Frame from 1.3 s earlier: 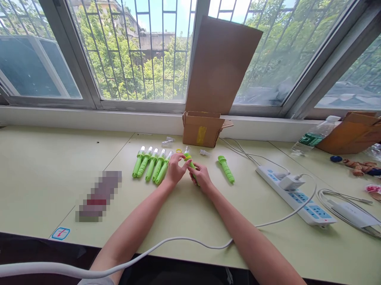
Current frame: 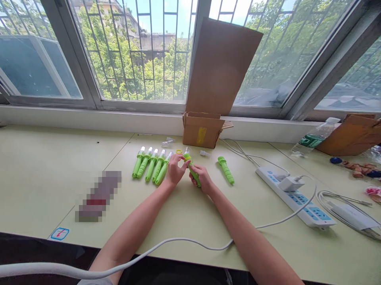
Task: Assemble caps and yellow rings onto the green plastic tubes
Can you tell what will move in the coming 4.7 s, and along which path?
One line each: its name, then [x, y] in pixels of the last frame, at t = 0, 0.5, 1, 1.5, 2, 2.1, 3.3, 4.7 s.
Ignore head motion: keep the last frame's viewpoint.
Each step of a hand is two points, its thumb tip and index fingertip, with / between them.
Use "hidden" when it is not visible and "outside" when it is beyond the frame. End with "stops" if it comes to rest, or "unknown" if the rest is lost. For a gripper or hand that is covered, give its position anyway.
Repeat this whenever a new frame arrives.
left hand: [189, 162]/[185, 160] [190, 163]/[185, 161] [189, 162]/[185, 160] [190, 163]/[186, 160] [190, 163]/[186, 160] [191, 163]/[185, 159] [184, 158]/[185, 158] [183, 158]/[183, 159]
right hand: [191, 165]/[190, 172] [188, 168]/[188, 168] [188, 167]/[186, 169] [188, 167]/[189, 171] [188, 167]/[188, 169] [186, 168]/[188, 166] [193, 163]/[190, 165] [195, 163]/[191, 164]

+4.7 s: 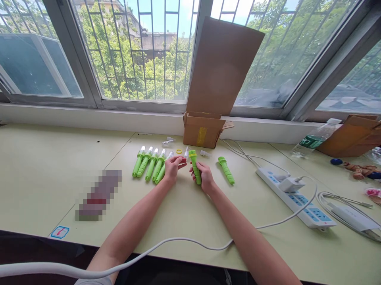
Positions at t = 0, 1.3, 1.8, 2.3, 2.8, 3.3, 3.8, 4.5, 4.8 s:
yellow ring: [193, 155] [193, 155] [195, 154] [197, 154] [195, 155] [196, 155] [193, 157] [184, 161] [184, 161]
clear plastic outer cap: [186, 153] [186, 153] [186, 153] [186, 153] [186, 152] [186, 155] [171, 150] [175, 154] [175, 154]
left hand: [183, 158]/[183, 158] [183, 158]/[182, 158] [191, 163]/[190, 164] [191, 166]/[193, 158] [192, 165]/[191, 160] [185, 162]/[190, 159] [172, 148]/[173, 148] [179, 150]/[177, 151] [179, 151]/[176, 150]
right hand: [196, 163]/[191, 164] [196, 163]/[191, 164] [197, 162]/[192, 162] [198, 162]/[196, 164] [194, 166]/[197, 168] [195, 165]/[198, 168] [194, 167]/[196, 168] [190, 169]/[189, 161] [190, 169]/[189, 161]

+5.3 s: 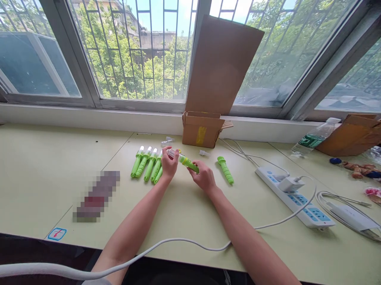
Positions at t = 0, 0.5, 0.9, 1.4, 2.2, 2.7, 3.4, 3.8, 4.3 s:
green plastic tube: [189, 165] [201, 160] [205, 156] [203, 151] [199, 156] [202, 159] [195, 165] stops
yellow ring: [184, 161] [198, 154] [205, 151] [200, 147] [196, 151] [200, 154] [189, 160] stops
clear plastic outer cap: [173, 154] [177, 156] [182, 160] [183, 160] hidden hidden [184, 166] stops
small white plastic tip: [204, 153] [204, 153] hidden hidden [193, 159] [195, 164] [181, 155] stops
left hand: [178, 151]/[173, 149] [182, 152]/[174, 154] [185, 162]/[181, 163] [186, 166]/[183, 166] [191, 168]/[190, 159] [194, 167]/[195, 163] [181, 155]/[178, 150] [181, 155]/[180, 150] [185, 154]/[182, 149]
right hand: [189, 169]/[192, 165] [199, 163]/[202, 161] [203, 159]/[205, 158] [203, 156]/[205, 150] [194, 162]/[198, 163] [199, 163]/[197, 166] [195, 170]/[194, 164] [194, 171]/[194, 165] [192, 169]/[195, 167]

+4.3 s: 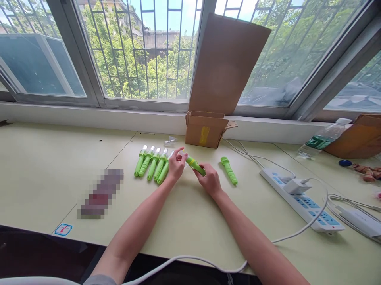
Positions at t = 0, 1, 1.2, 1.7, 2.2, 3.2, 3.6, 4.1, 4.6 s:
green plastic tube: [196, 165] [199, 164] [205, 162] [205, 161] [204, 162] [198, 165] [194, 168] [197, 167] [198, 167]
yellow ring: [190, 161] [194, 160] [202, 156] [202, 156] [200, 157] [193, 161] [189, 166] [192, 164] [193, 164]
clear plastic outer cap: [187, 166] [187, 166] [187, 166] [188, 159] [177, 157] [173, 150] [178, 160] [181, 160] [183, 161]
small white plastic tip: [184, 156] [188, 153] [198, 147] [197, 148] [195, 149] [186, 155] [182, 162] [185, 161] [187, 163]
left hand: [188, 154]/[185, 149] [186, 155]/[184, 147] [190, 161]/[190, 157] [193, 163]/[189, 157] [186, 154]/[182, 153] [181, 147]/[174, 147] [185, 159]/[179, 157] [186, 161]/[179, 153] [188, 164]/[182, 156]
right hand: [195, 170]/[198, 168] [198, 168]/[199, 167] [203, 164]/[204, 165] [203, 164]/[204, 165] [201, 165]/[202, 165] [197, 170]/[198, 167] stops

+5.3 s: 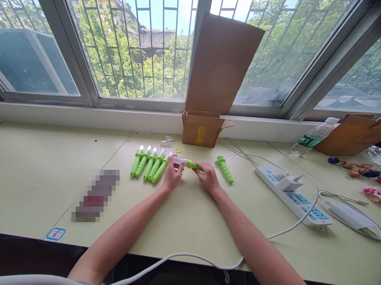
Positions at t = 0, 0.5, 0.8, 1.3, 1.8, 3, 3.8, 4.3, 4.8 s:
yellow ring: [189, 164] [186, 164] [184, 164] [183, 163] stops
clear plastic outer cap: [179, 161] [175, 159] [173, 158] [173, 157] stops
small white plastic tip: [183, 162] [179, 160] [177, 160] [177, 159] stops
left hand: [185, 163]/[178, 157] [180, 160]/[174, 154] [179, 159]/[173, 153] [179, 158]/[172, 153] [178, 158]/[172, 152] [177, 158]/[172, 153] [177, 157]/[173, 154] [177, 158]/[172, 154] [177, 157]/[174, 157]

